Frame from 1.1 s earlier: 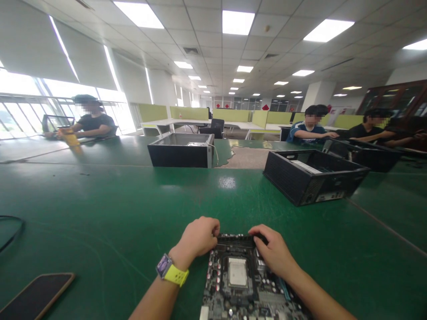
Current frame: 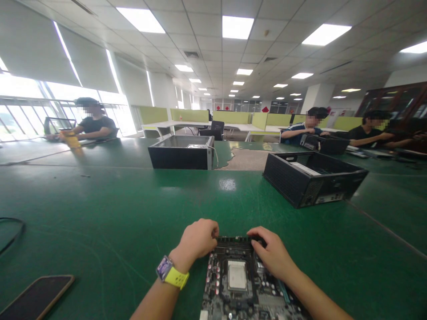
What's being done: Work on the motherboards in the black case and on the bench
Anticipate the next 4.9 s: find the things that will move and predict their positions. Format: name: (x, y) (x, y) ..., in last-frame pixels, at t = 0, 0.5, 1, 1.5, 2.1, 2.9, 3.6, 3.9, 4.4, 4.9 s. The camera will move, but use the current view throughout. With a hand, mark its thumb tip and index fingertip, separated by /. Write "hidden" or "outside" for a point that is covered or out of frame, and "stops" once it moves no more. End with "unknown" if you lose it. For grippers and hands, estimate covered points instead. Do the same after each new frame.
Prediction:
loose motherboard: (248, 281) (248, 280) (248, 281) (248, 281) (248, 279) (248, 280) (247, 276) (246, 276) (142, 212) (109, 211)
left hand: (210, 241)/(215, 240) (210, 241)/(214, 240) (210, 240)/(213, 241) (212, 240)/(215, 242) (211, 238)/(214, 242) (211, 240)/(215, 241) (306, 316)/(294, 307) outside/(295, 296) (160, 229)/(175, 219) (148, 216)/(145, 217)
right hand: (256, 242)/(247, 238) (256, 242)/(248, 238) (255, 243)/(248, 240) (255, 242)/(247, 243) (253, 241)/(245, 241) (253, 242)/(245, 239) (261, 230)/(254, 228) (268, 222)/(262, 220) (296, 185)/(299, 180) (298, 171)/(309, 170)

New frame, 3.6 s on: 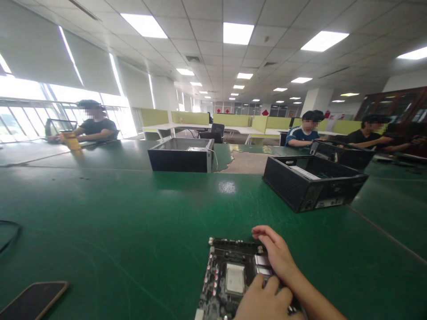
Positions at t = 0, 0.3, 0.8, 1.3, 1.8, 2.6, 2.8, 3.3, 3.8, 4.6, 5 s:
loose motherboard: (246, 284) (245, 283) (140, 216) (106, 215) (110, 219) stops
black computer case with teal fan: (312, 180) (312, 180) (312, 180) (311, 178) (319, 198) (276, 272) (264, 279) (257, 280) stops
left hand: outside/(294, 316) outside/(295, 305) (158, 233)/(173, 223) (146, 219)/(143, 220) (265, 209)/(262, 208) outside outside (242, 264)/(244, 252) (234, 264)/(237, 260) (239, 266)/(238, 254) (243, 265)/(241, 253)
right hand: (260, 235)/(253, 233) (267, 226)/(261, 225) (295, 189)/(298, 184) (298, 175)/(308, 173) (314, 182)/(331, 201) (274, 224)/(275, 225) (260, 234)/(261, 231) (267, 255)/(260, 242) (267, 246)/(260, 239) (269, 252)/(259, 236) (268, 253)/(258, 236)

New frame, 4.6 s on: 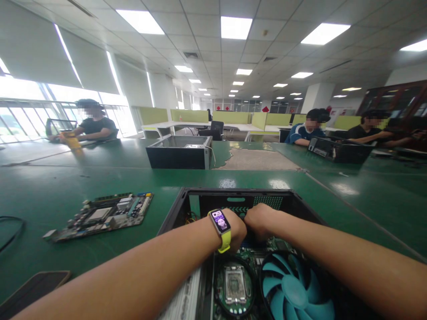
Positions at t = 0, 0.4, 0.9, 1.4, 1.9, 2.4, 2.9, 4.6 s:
left hand: (231, 255)/(231, 245) (235, 255)/(234, 244) (234, 255)/(234, 246) (236, 257)/(234, 246) (236, 256)/(234, 247) (237, 258)/(236, 248) (238, 258)/(236, 251) (152, 308)/(150, 271)

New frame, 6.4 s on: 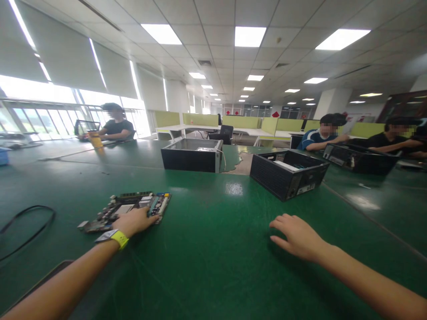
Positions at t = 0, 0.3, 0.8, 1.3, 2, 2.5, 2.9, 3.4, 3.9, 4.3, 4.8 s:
loose motherboard: (130, 211) (178, 227) (241, 287) (242, 296) stops
left hand: (161, 215)/(150, 211) (202, 241)/(191, 240) (273, 310)/(264, 296) (215, 252)/(218, 250) (209, 248)/(214, 247) (209, 246)/(213, 246) (209, 247)/(214, 246) (207, 246)/(211, 244) (208, 247)/(211, 248) (208, 247)/(213, 244) outside/(274, 302)
right hand: (274, 237)/(271, 230) (257, 245)/(255, 236) (254, 258)/(258, 236) (256, 251)/(250, 246) (257, 249)/(251, 249) (257, 249)/(251, 250) (258, 248)/(250, 248) (257, 249)/(251, 250) (256, 251)/(250, 252) (256, 251)/(251, 251) (255, 244)/(251, 245)

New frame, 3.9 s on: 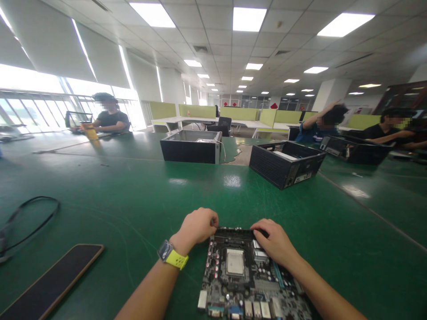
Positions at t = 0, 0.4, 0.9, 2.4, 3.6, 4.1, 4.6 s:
loose motherboard: (246, 267) (245, 267) (244, 266) (130, 198) stops
black computer case with teal fan: (287, 164) (287, 164) (287, 164) (287, 164) (287, 161) (294, 182) (297, 247)
left hand: (212, 229)/(215, 230) (212, 230)/(216, 227) (284, 296)/(273, 272) (144, 207)/(159, 200) (197, 233)/(205, 232) (283, 179)/(284, 175) (279, 245)/(268, 245)
right hand: (256, 232)/(251, 233) (256, 232)/(251, 232) (255, 226)/(251, 228) (277, 212)/(270, 214) (289, 165)/(289, 162) (288, 194)/(283, 192) (282, 196)/(282, 208)

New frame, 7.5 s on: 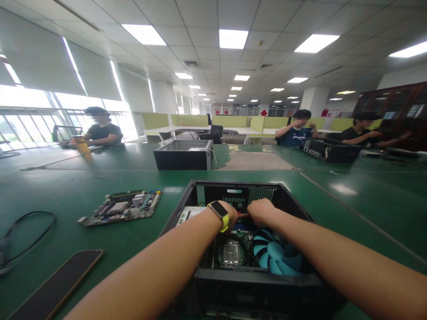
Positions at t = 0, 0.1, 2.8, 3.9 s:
black computer case with teal fan: (243, 244) (243, 244) (269, 210) (279, 165)
right hand: (255, 222)/(252, 216) (255, 222)/(252, 216) (228, 280)/(214, 257) (254, 197)/(254, 193)

